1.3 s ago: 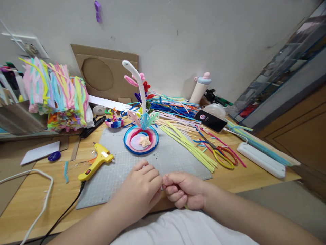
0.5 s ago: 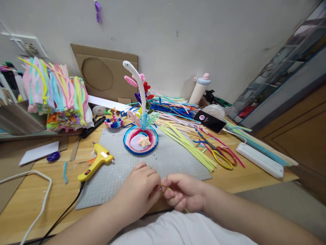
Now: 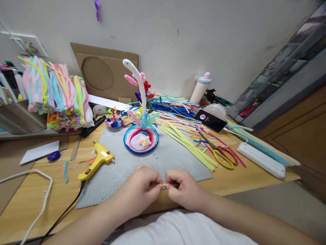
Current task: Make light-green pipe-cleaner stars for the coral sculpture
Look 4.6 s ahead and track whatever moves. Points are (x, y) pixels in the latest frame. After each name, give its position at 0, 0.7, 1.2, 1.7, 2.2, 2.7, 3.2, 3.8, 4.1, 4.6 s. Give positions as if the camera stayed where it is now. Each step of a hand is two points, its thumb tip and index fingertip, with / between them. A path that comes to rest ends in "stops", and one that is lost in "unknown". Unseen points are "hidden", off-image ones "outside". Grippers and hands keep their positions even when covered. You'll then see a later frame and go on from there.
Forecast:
light-green pipe-cleaner star with long stem: (164, 186) (167, 185) (161, 178) (185, 171) (193, 170) (181, 165) (168, 161) (178, 166) (165, 157) (162, 158)
light-green pipe cleaner: hidden hidden hidden hidden hidden hidden (182, 138) (199, 170) (227, 197) (192, 165)
left hand: (159, 185)/(159, 191) (158, 183)/(159, 190) (149, 176)/(150, 182) (147, 162)/(148, 165) (187, 177)/(193, 163) (202, 205)/(226, 199) (183, 185)/(191, 192) (182, 157)/(184, 162) (197, 174)/(192, 185) (189, 173)/(187, 180)
right hand: (169, 188)/(173, 190) (166, 185)/(170, 185) (167, 182)/(170, 186) (222, 179)/(224, 184) (218, 181)/(209, 179) (192, 150)/(188, 150) (183, 137)/(181, 138) (201, 173)/(198, 176) (198, 170)/(190, 167) (195, 172)/(188, 173)

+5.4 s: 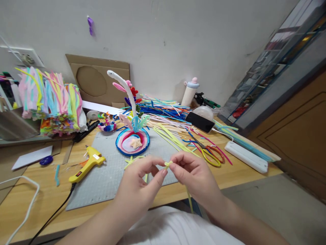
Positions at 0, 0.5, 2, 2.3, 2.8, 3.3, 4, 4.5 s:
light-green pipe-cleaner star with long stem: (146, 177) (149, 174) (142, 157) (143, 157) (143, 158) stops
light-green pipe cleaner: (190, 201) (186, 198) (196, 197) (197, 198) (199, 208) (167, 186) (172, 186) (166, 192)
left hand: (166, 170)/(165, 167) (166, 169)/(165, 166) (163, 173)/(168, 172) (161, 174)/(166, 176) (165, 181)/(167, 182) (160, 188)/(162, 195) (167, 190)/(164, 197) (160, 193)/(161, 197)
right hand: (168, 164)/(171, 168) (169, 162)/(169, 166) (169, 168)/(174, 171) (167, 171)/(173, 175) (171, 176)/(172, 182) (167, 190)/(174, 191) (170, 187)/(176, 190) (169, 196)/(176, 198)

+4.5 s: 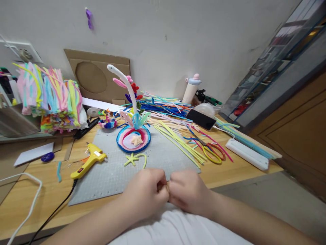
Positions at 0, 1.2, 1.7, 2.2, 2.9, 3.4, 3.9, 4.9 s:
light-green pipe cleaner: (168, 188) (168, 183) (175, 186) (175, 188) (174, 188) (209, 166) (174, 189) (176, 190)
left hand: (161, 189)/(162, 193) (160, 186)/(167, 188) (162, 189)/(163, 188) (164, 187)/(162, 190) (160, 186)/(161, 192) (161, 189)/(163, 192) (162, 190)/(168, 192) (169, 192)/(167, 196)
right hand: (170, 192)/(177, 194) (170, 185)/(170, 188) (172, 183)/(176, 186) (170, 184)/(174, 189) (168, 184)/(172, 188) (169, 192)/(176, 200) (172, 185)/(175, 191) (173, 188)/(175, 189)

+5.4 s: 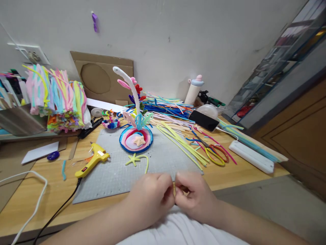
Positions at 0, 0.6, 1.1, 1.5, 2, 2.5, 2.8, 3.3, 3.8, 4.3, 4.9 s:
light-green pipe cleaner: (175, 190) (203, 170) (211, 170) (185, 198) (183, 198) (181, 199) (183, 199) (187, 200) (186, 201) (174, 195) (218, 181)
left hand: (167, 191)/(168, 196) (172, 193)/(171, 199) (171, 193)/(174, 196) (177, 198)/(180, 204) (178, 207)/(178, 209) (175, 199)/(178, 206) (170, 198)/(173, 202) (164, 198)/(171, 201) (165, 197)/(170, 200) (166, 193)/(169, 197) (166, 197)/(169, 200)
right hand: (178, 190)/(184, 195) (177, 191)/(181, 199) (181, 190)/(188, 202) (185, 197)/(195, 210) (188, 204)/(192, 207) (182, 198)/(186, 199) (177, 196)/(183, 199) (177, 193)/(182, 204) (176, 193)/(181, 203) (175, 193)/(181, 201) (178, 195)/(184, 206)

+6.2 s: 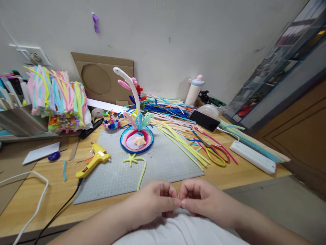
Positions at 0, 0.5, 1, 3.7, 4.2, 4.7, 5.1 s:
light-green pipe-cleaner star with long stem: (145, 163) (145, 163) (145, 162) (137, 158) (137, 157) (132, 150) (142, 175)
light-green pipe cleaner: (179, 196) (179, 195) hidden (195, 216) (188, 209) (186, 208) (178, 195)
light-green pipe cleaner: hidden hidden hidden hidden hidden (173, 146) (178, 159)
left hand: (183, 204)/(175, 205) (180, 197)/(176, 198) (171, 195)/(171, 200) (199, 186)/(207, 169) (168, 180)/(183, 191) (155, 167)/(169, 171) (154, 138)/(160, 143)
right hand: (177, 202)/(185, 204) (178, 194)/(185, 199) (176, 194)/(182, 198) (202, 208)/(196, 219) (180, 160)/(177, 175) (182, 150)/(176, 146) (188, 164)/(180, 164)

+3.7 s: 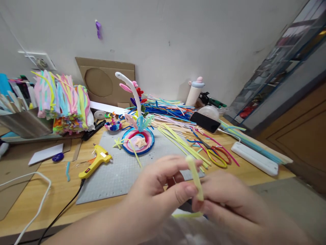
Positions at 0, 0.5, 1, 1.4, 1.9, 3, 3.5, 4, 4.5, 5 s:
light-green pipe-cleaner star with long stem: (138, 159) (138, 157) (133, 150) (143, 176) (129, 144) (130, 153) (130, 154) (130, 153) (128, 161) (128, 162)
light-green pipe cleaner: (194, 215) (186, 207) (184, 206) (178, 195) (181, 194) (159, 205) (159, 205) (157, 205) (155, 208) (154, 209)
light-green pipe cleaner: hidden hidden (174, 147) (179, 160) (185, 152) (199, 193) (193, 192) (187, 188) (189, 190) (199, 194)
left hand: (197, 186)/(205, 169) (167, 179)/(181, 190) (155, 167)/(168, 171) (154, 139)/(161, 144) (168, 151)/(176, 157) (173, 148)/(168, 148) (175, 151)/(168, 150) (168, 153)/(172, 155) (163, 161)/(176, 154) (166, 171)/(177, 166)
right hand: (200, 208)/(195, 218) (180, 161)/(178, 176) (183, 151)/(177, 148) (188, 165)/(181, 165) (183, 155)/(176, 150) (172, 152)/(169, 154) (173, 149)/(170, 155) (173, 147)/(172, 154) (172, 153)/(172, 158) (169, 167)/(173, 170)

